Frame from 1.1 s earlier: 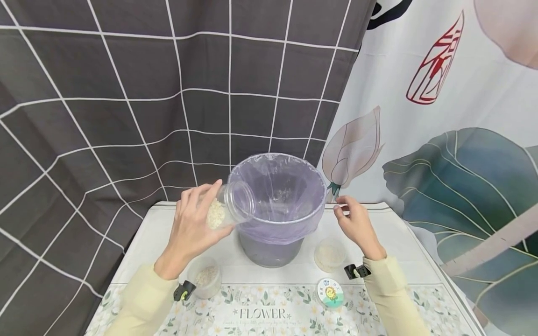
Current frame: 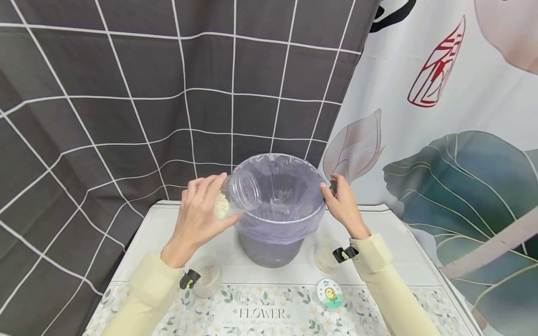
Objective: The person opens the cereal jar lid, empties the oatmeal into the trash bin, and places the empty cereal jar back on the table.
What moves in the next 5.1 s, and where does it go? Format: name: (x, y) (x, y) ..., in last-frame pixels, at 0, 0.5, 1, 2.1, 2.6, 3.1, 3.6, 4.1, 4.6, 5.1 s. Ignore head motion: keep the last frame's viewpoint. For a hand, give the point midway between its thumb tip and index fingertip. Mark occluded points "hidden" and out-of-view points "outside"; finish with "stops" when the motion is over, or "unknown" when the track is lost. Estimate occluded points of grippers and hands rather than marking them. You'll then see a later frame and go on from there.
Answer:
clear plastic cereal jar: (235, 195) (235, 193) (235, 192) (233, 186) (234, 186) (234, 186) (236, 184) (237, 183) (239, 182) (241, 181)
left hand: (234, 196) (236, 194) (238, 193) (239, 189) (241, 188) (240, 185) (239, 182) (239, 179) (240, 179) (244, 179)
right hand: (330, 179) (324, 174) (316, 173) (321, 179) stops

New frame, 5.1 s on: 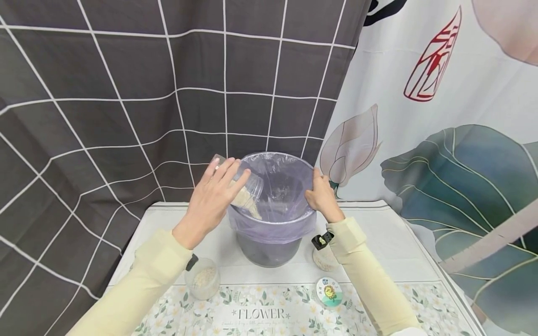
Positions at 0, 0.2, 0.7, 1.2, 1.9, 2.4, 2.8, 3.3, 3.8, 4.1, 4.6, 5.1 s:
clear plastic cereal jar: (235, 182) (236, 181) (237, 181) (240, 180) (249, 179) (255, 175) (259, 174) (265, 175) stops
left hand: (238, 180) (240, 179) (244, 180) (250, 183) (262, 184) (268, 181) (271, 184) (264, 181) stops

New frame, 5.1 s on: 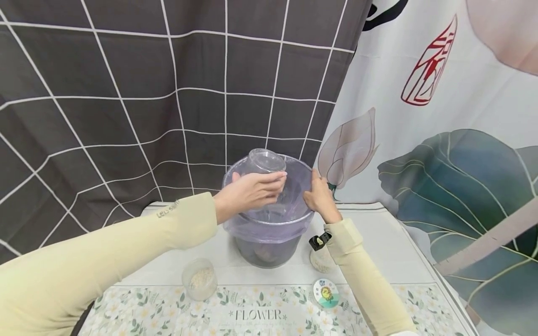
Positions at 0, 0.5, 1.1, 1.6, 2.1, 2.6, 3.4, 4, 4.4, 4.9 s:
clear plastic cereal jar: (264, 177) (259, 176) (250, 177) (246, 181) (245, 182) (252, 180) (257, 187) (272, 191) (286, 198) (302, 209)
left hand: (261, 184) (263, 181) (267, 182) (255, 180) (250, 182) (253, 183) (264, 187) (277, 194) (291, 202) (307, 215)

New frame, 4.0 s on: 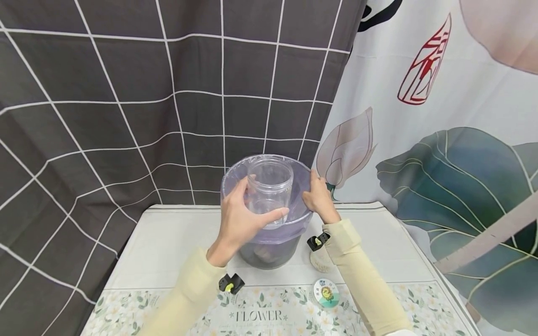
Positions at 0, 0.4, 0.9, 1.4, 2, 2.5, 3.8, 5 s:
clear plastic cereal jar: (269, 191) (284, 198) (300, 209) (301, 217) (299, 230) (300, 240) (303, 272) (296, 285)
left hand: (274, 194) (288, 203) (304, 216) (305, 223) (302, 237) (304, 246) (306, 276) (300, 291)

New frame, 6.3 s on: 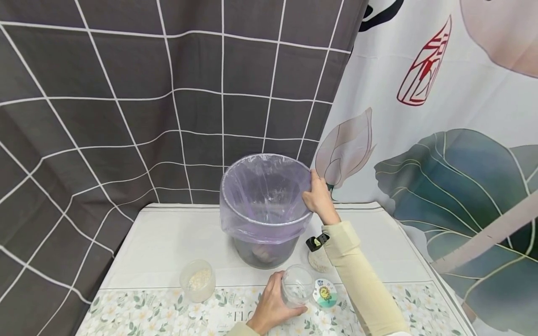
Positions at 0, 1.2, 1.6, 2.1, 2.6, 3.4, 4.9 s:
left hand: (300, 293) (298, 296) (297, 296) (294, 297) (281, 298) (283, 292) (284, 276)
right hand: (314, 180) (313, 179) (312, 170) (340, 182) (351, 223) (334, 256) (326, 254)

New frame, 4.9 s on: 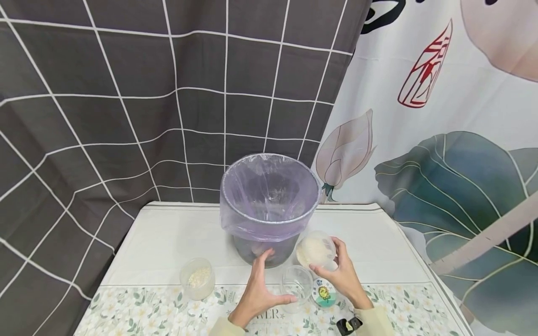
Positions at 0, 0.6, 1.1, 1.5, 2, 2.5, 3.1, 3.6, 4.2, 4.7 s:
translucent plastic cup of oats: (317, 253) (293, 264) (283, 271) (281, 272) (280, 274) (281, 274) (281, 274) (279, 278) (278, 281) (277, 284)
right hand: (325, 253) (302, 264) (290, 274) (290, 273) (286, 272) (283, 267) (280, 266) (276, 274) (275, 279) (274, 287)

